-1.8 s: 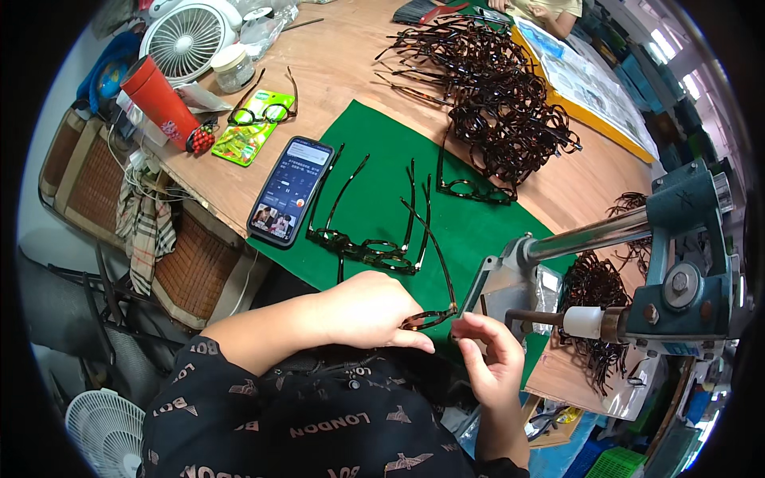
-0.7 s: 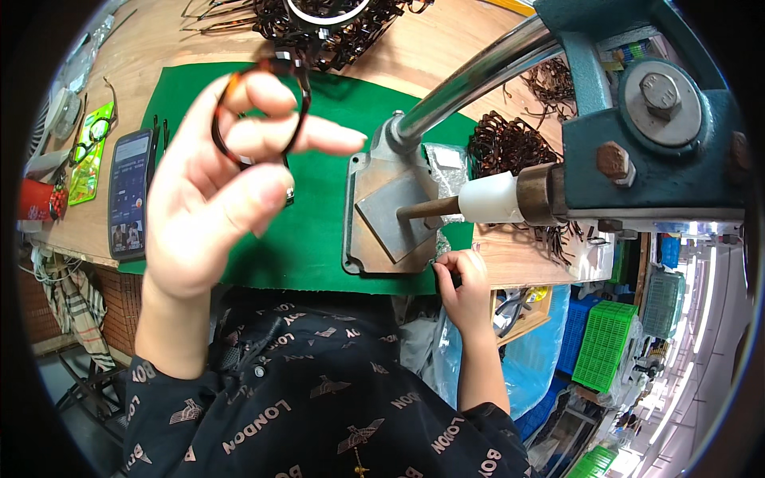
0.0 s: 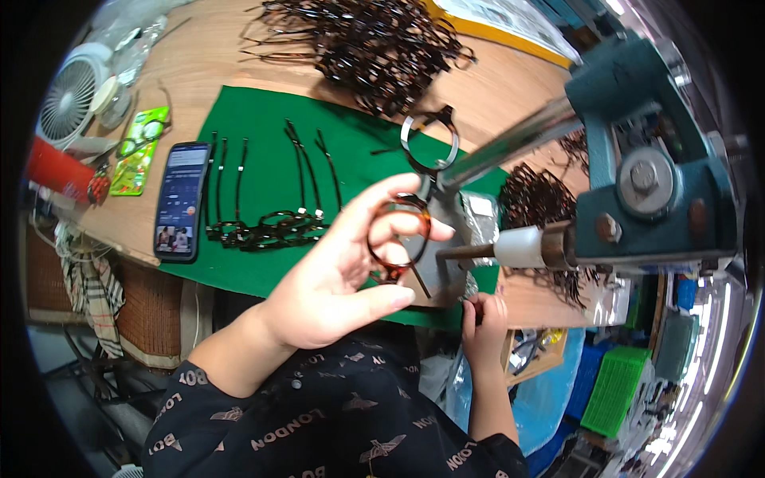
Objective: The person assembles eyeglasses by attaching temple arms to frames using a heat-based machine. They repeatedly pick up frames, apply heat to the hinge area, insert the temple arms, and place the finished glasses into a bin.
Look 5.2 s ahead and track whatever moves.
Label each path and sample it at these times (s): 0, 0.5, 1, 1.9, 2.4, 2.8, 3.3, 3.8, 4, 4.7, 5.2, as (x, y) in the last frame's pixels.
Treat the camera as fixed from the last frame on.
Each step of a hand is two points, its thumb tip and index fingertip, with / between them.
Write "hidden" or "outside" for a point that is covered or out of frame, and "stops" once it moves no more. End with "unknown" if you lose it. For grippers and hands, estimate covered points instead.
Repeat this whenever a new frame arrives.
tortoiseshell round eyeglass frame: (423, 186) (422, 193) (424, 196) (428, 200) (430, 203) (429, 203) (451, 232) (446, 229) (456, 223) (493, 202) (523, 173)
left hand: (411, 300)/(406, 176) (412, 300)/(389, 179) (415, 301)/(391, 183) unknown
right hand: (469, 303)/(474, 303) (471, 315)/(476, 313) (472, 315)/(476, 313) (470, 310)/(477, 308) (471, 314)/(475, 312) (469, 315)/(472, 312) (442, 322)/(452, 318) (431, 318)/(441, 312) (431, 318)/(442, 313) (497, 311)/(506, 297) unknown

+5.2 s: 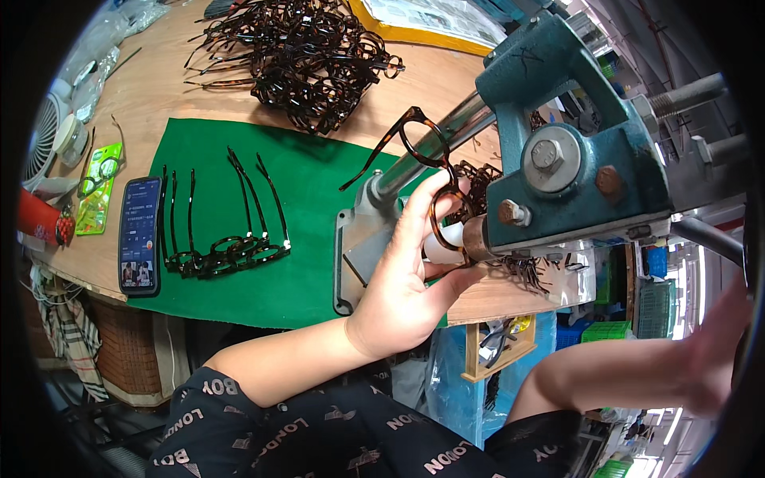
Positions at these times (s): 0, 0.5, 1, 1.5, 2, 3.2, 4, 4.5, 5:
tortoiseshell round eyeglass frame: (451, 174) (424, 186) (346, 248) (345, 350) (363, 377) (418, 327) (472, 307) (482, 310) (487, 293)
metal press lever handle: hidden hidden hidden hidden (727, 253) (727, 253) (727, 253) (712, 266) (700, 276)
left hand: (474, 278)/(438, 170) (449, 295)/(410, 173) (360, 322)/(355, 234) (384, 373)/(386, 373) (394, 386)/(396, 388) (464, 322)/(468, 344) (512, 279)/(506, 329) (512, 279)/(523, 312) (513, 268)/(518, 305)

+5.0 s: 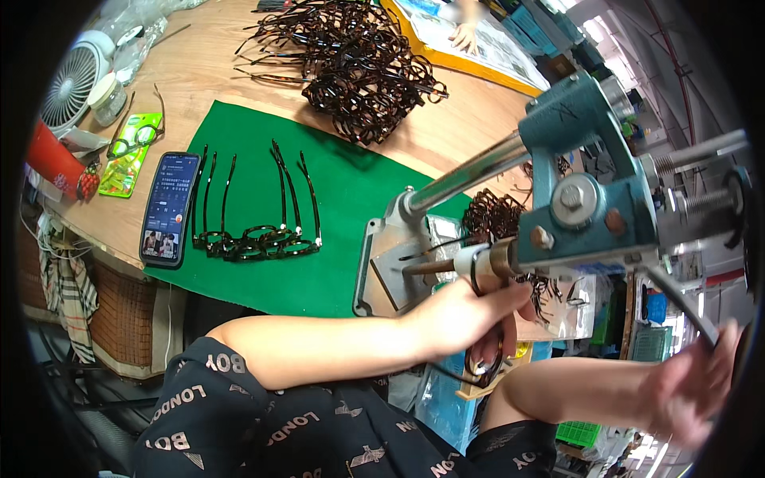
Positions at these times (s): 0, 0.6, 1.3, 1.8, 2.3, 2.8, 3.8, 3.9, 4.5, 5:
tortoiseshell round eyeglass frame: (498, 306) (405, 354) (379, 364) (376, 359) (373, 354) (371, 356) (386, 375) (386, 374) (384, 376) (428, 334)
metal press lever handle: (684, 306) (691, 274) stops
left hand: (524, 287)/(524, 320) (445, 352)/(442, 378) (415, 362)/(410, 390) unknown

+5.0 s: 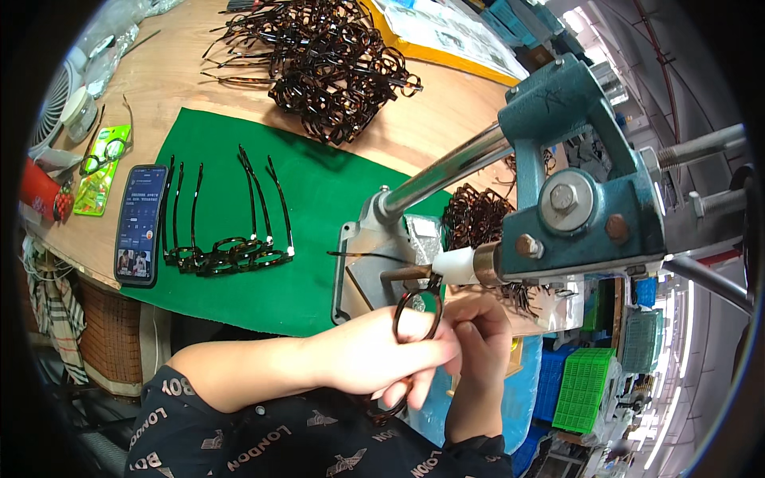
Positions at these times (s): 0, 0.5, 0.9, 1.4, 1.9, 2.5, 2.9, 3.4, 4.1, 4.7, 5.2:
tortoiseshell round eyeglass frame: (409, 349) (453, 321) (469, 326) (472, 330) (398, 303) (278, 298) (272, 268) (250, 239) stops
tortoiseshell round eyeglass frame: hidden hidden hidden hidden hidden hidden hidden hidden (276, 120) (329, 311) (354, 317)
metal press lever handle: (711, 282) (711, 282) (711, 282) (701, 277) (689, 271) stops
left hand: (453, 349)/(451, 374) (501, 305)/(493, 347) (507, 304)/(499, 347) (505, 308)/(509, 343) (444, 311)/(431, 317) (324, 292)/(311, 310) (308, 270)/(289, 286) (288, 162)/(289, 118) (290, 80)/(299, 71) (316, 319)/(308, 298) (319, 381)/(315, 337)
right hand: (454, 326)/(459, 318) (484, 327)/(483, 322) (519, 320)/(520, 316) unknown

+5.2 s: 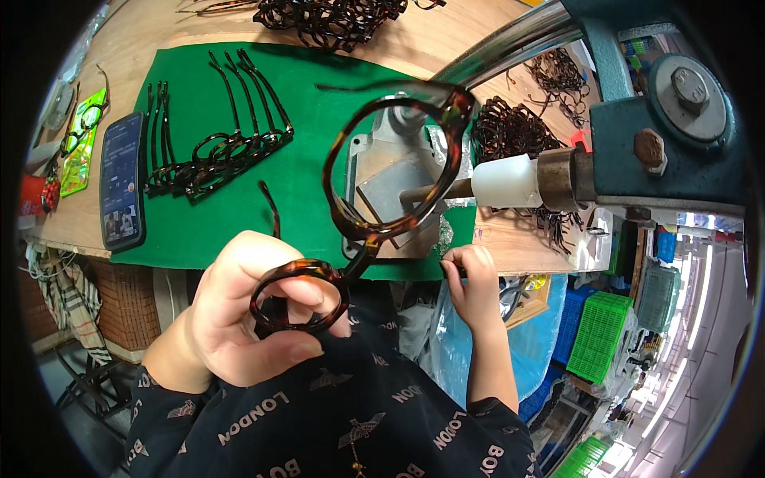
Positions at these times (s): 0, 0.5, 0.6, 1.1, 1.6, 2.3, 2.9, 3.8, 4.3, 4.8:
tortoiseshell round eyeglass frame: (365, 253) (352, 200) (359, 203) (417, 208) (414, 199) (415, 194) (419, 185) (506, 92) (480, 95) (361, 153)
left hand: (321, 340)/(309, 285) (335, 326)/(312, 177) (336, 342)/(325, 182) (377, 322)/(404, 197) (387, 303)/(411, 197) (392, 303)/(411, 186) (404, 304)/(416, 179) (524, 234)/(501, 90) (482, 250)/(465, 79) (353, 265)/(336, 135)
right hand: (448, 263)/(452, 261) (448, 267)/(455, 263) (447, 266)/(454, 262) (453, 277)/(460, 276) (394, 296)/(407, 288) (399, 290)/(409, 283) (414, 287)/(424, 274) unknown

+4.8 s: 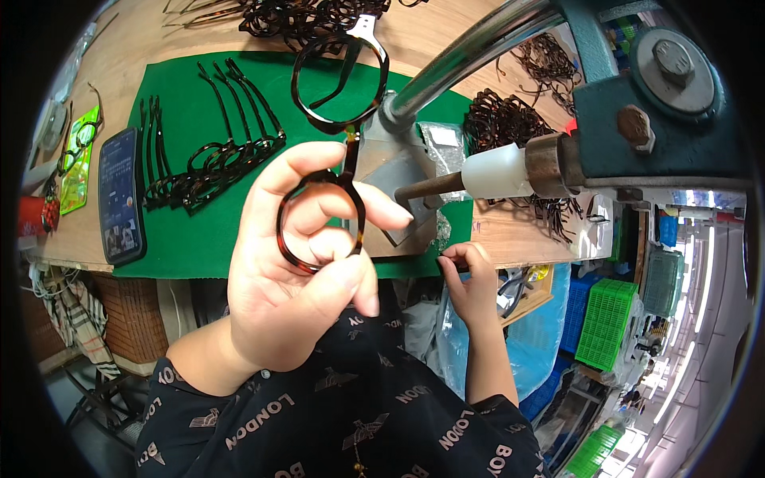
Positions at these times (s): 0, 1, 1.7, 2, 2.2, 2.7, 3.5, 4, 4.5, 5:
tortoiseshell round eyeglass frame: (349, 153) (375, 344) (376, 338) (378, 340) (378, 339) (443, 285) (501, 258) (513, 270) (456, 243) (278, 200)
left hand: (348, 263)/(324, 137) (407, 352)/(416, 354) (401, 352)/(418, 349) (404, 356)/(421, 351) (409, 356)/(424, 352) (494, 287)/(508, 305) (562, 231)/(554, 282) (554, 233)/(569, 273) (518, 243)/(499, 278) (335, 203)/(284, 213)
right hand: (444, 259)/(450, 257) (409, 283)/(420, 283) (404, 279)/(412, 272) (412, 282)/(416, 263) (413, 278)/(418, 256) (498, 259)/(503, 249) (544, 252)/(546, 248) unknown

